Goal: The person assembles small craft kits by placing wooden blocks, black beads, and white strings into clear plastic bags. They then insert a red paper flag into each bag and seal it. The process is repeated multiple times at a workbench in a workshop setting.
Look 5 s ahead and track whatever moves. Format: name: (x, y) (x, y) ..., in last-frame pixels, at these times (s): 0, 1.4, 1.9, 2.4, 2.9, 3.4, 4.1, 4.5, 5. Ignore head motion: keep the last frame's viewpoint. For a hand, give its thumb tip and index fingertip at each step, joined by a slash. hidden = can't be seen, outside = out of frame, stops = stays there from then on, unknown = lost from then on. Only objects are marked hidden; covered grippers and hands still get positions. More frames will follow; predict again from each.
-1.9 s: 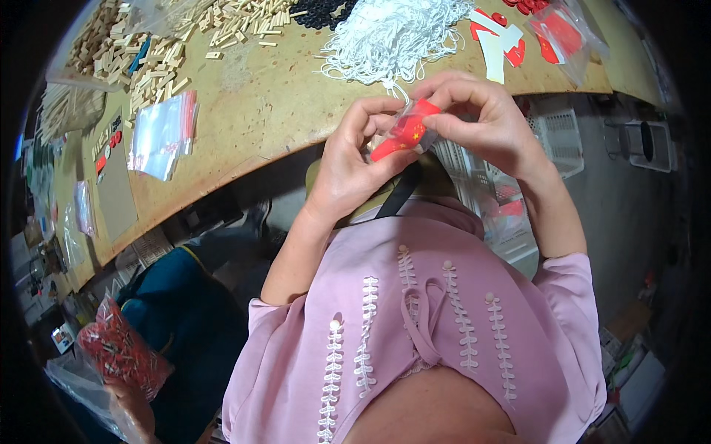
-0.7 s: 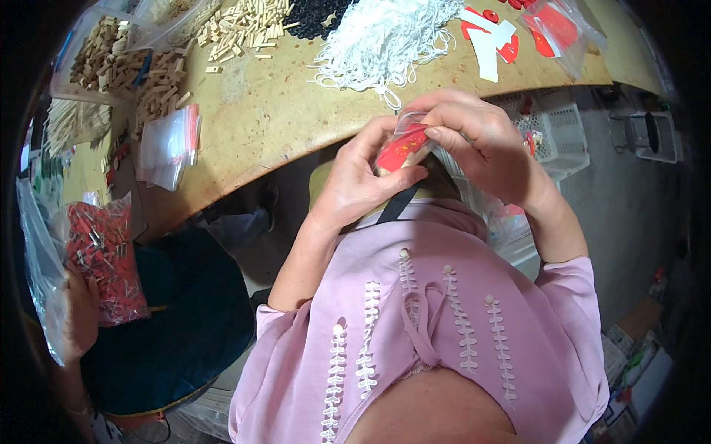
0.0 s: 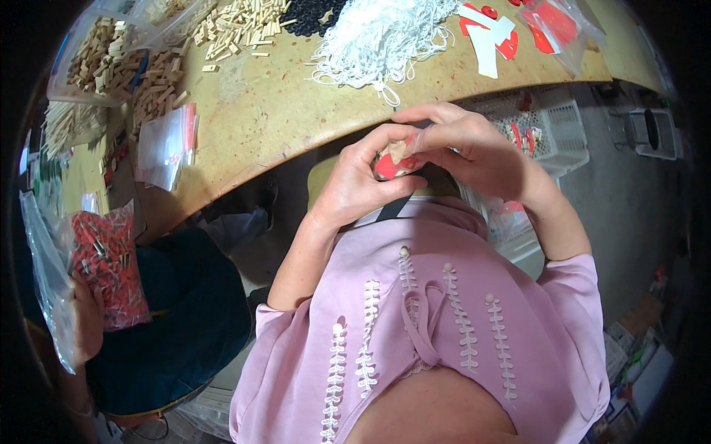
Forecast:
clear zip bag with red flag and kit parts: (398, 157) (390, 146) (390, 150) (392, 142) (406, 143) (390, 130) (326, 101) (320, 105) (318, 102)
white string: hidden hidden (385, 94) (385, 94) (372, 83) (342, 93) (336, 74) (314, 105) hidden
left hand: (414, 180)/(420, 144) (393, 152)/(392, 121) (379, 143)/(375, 140) (357, 111)/(356, 104) (355, 90)/(348, 92) (315, 92)/(313, 79) (307, 103)/(308, 89) (318, 142)/(311, 120) (313, 129)/(289, 92)
right hand: (422, 154)/(408, 153) (402, 149)/(406, 145) (401, 142)/(401, 137) (415, 148)/(413, 140) (428, 144)/(434, 136) (418, 128)/(418, 119) (336, 105)/(333, 99) (337, 114)/(331, 106) (337, 105)/(325, 93)

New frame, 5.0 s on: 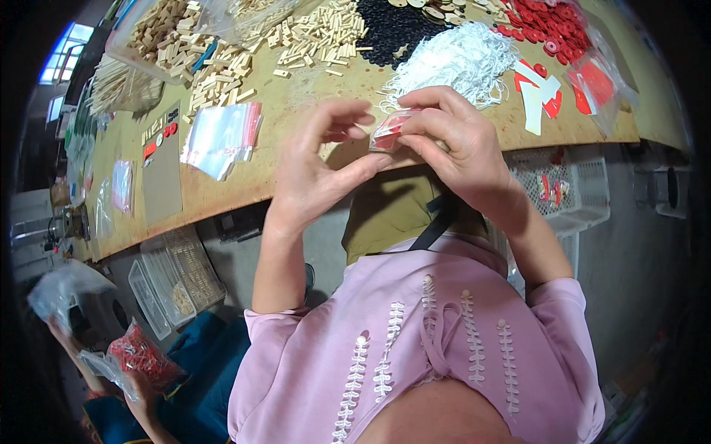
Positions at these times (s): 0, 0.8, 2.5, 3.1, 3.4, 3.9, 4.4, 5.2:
clear zip bag with red flag and kit parts: (392, 132) (398, 131) (410, 148) (418, 163) (420, 157) (426, 151) (429, 153) (420, 161)
left hand: (385, 155)/(368, 116) (384, 128)/(386, 124) (412, 134)/(407, 129) (418, 143)/(410, 140) (429, 151)/(421, 134) (419, 141)/(409, 139) (418, 141)/(408, 142) (407, 138)/(401, 141)
right hand: (408, 138)/(401, 125) (410, 127)/(410, 127) (433, 139)/(430, 140) (431, 162)/(431, 162) (434, 144)/(431, 142) (451, 127)/(442, 120) (457, 122)/(446, 121) (426, 136)/(415, 131)

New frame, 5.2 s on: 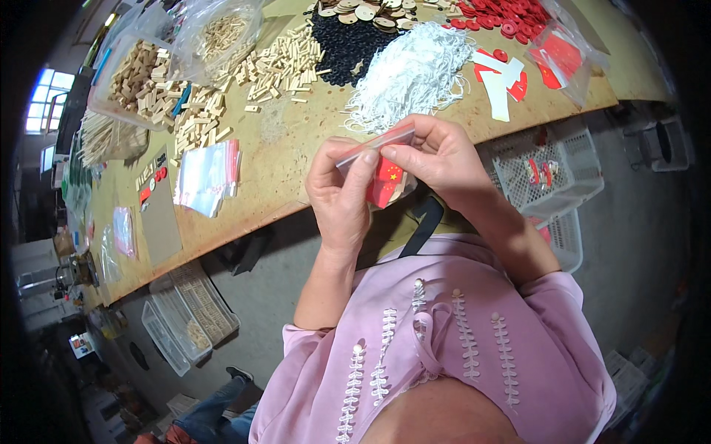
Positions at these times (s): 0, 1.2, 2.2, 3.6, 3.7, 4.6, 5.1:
clear zip bag with red flag and kit parts: (384, 172) (401, 181) (427, 200) (509, 166) (535, 168) hidden hidden
white string: hidden (384, 180) (425, 187) hidden hidden hidden hidden
small clear zip bag: hidden hidden hidden hidden hidden (285, 168) (376, 191)
left hand: (368, 153)/(362, 157) (372, 174)/(364, 176) (440, 216)/(435, 195) (392, 203)/(388, 194) (320, 187)/(319, 190) (258, 173)/(259, 170) (360, 183)/(355, 182)
right hand: (386, 148)/(376, 145) (403, 147)/(396, 151) (449, 184)/(432, 175) (507, 180)/(507, 164) (538, 167)/(543, 152) (367, 177)/(361, 176) (389, 191)/(386, 198)

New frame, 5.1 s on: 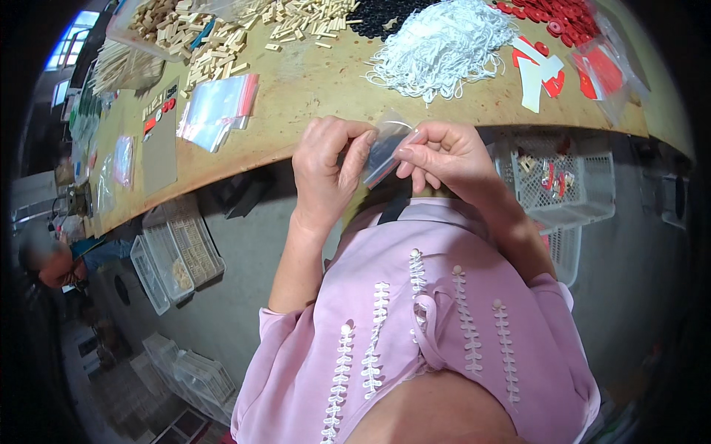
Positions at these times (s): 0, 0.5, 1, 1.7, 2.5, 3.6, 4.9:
small clear zip bag: (386, 148) (408, 169) (398, 167) (404, 150) (404, 170) (405, 162) (418, 158)
paper flag with white backing: (531, 88) (531, 88) (531, 88) (531, 88) (531, 88) (530, 98) (444, 145)
left hand: (369, 136)/(364, 134) (401, 162)/(396, 157) (400, 163)/(394, 155) (381, 162)/(391, 151) (392, 183)/(383, 182) (394, 181)/(387, 180) (407, 186)/(403, 185)
right hand: (399, 151)/(395, 158) (403, 143)/(406, 155) (403, 147)/(404, 156) (406, 145)/(409, 166) (416, 147)/(415, 172) (529, 132)/(534, 103) (480, 146)/(460, 138)

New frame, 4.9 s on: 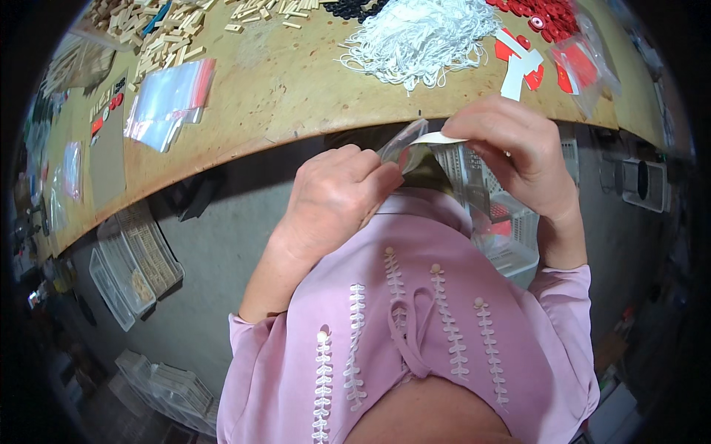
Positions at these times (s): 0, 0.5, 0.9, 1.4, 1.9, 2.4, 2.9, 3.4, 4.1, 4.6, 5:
small clear zip bag: (400, 150) (407, 146) (401, 154) (380, 171) (383, 157) (348, 146) (358, 147) (360, 151) (368, 143) (364, 144) (372, 146)
paper flag with white backing: (438, 139) (405, 154) hidden hidden hidden hidden hidden hidden hidden hidden hidden
bunch of flat wooden blocks: hidden hidden hidden hidden hidden (329, 124) (357, 149) (361, 153) hidden hidden hidden
bunch of short wooden pegs: hidden hidden hidden hidden hidden hidden hidden (227, 14) (354, 137) (368, 141) (379, 145)
left hand: (388, 180)/(384, 181) (390, 195)/(392, 187) (381, 174)/(379, 170) (327, 147)/(334, 131) (184, 49)/(178, 43) (315, 128)/(322, 100) (271, 59)/(279, 41) (234, 21)/(232, 15) (348, 141)/(351, 119) (298, 41)/(297, 37) (286, 17)/(276, 16)
right hand: (471, 139)/(453, 131) (439, 179)/(420, 166) (417, 180)/(403, 163) (408, 182)/(393, 172) (405, 170)/(398, 164) (373, 166)/(360, 149) (384, 179)/(368, 159) (385, 177)/(372, 162) (379, 167)/(367, 149) (382, 177)/(372, 159) (388, 175)/(382, 159)

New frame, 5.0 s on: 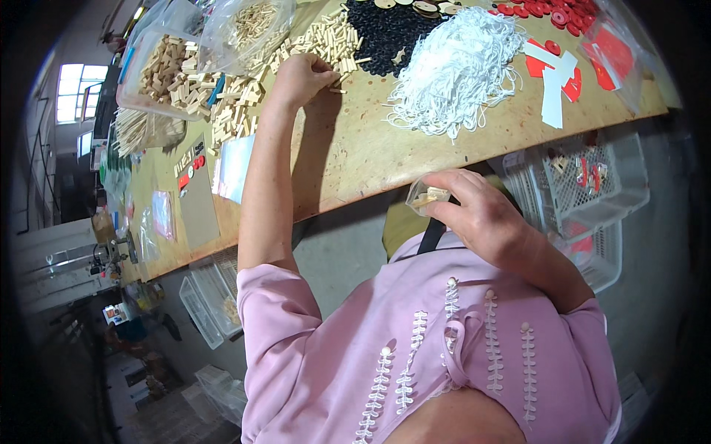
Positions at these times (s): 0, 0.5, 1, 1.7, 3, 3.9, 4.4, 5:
small clear zip bag: (427, 196) (432, 188) (431, 184) (439, 190) (437, 197) (436, 197) (437, 198) (454, 180)
small wooden peg: (334, 78) (332, 77) (409, 176) hidden hidden hidden hidden hidden
handful of black beads: hidden hidden hidden (387, 30) (376, 59) (381, 67) (358, 63) (423, 81)
left hand: (334, 75)/(326, 75) (336, 79)/(329, 80) (399, 148)/(395, 140) (401, 37)/(386, 21) (355, 43)/(389, 33) (364, 48)/(394, 40) (379, 57)/(377, 53) (415, 87)/(417, 83)
right hand: (443, 221)/(437, 207) (456, 211)/(439, 198) (449, 207)/(435, 193) (455, 213)/(448, 203) (457, 217)/(444, 207) (455, 218)/(442, 207) (455, 219)/(448, 209) (470, 205)/(462, 192)

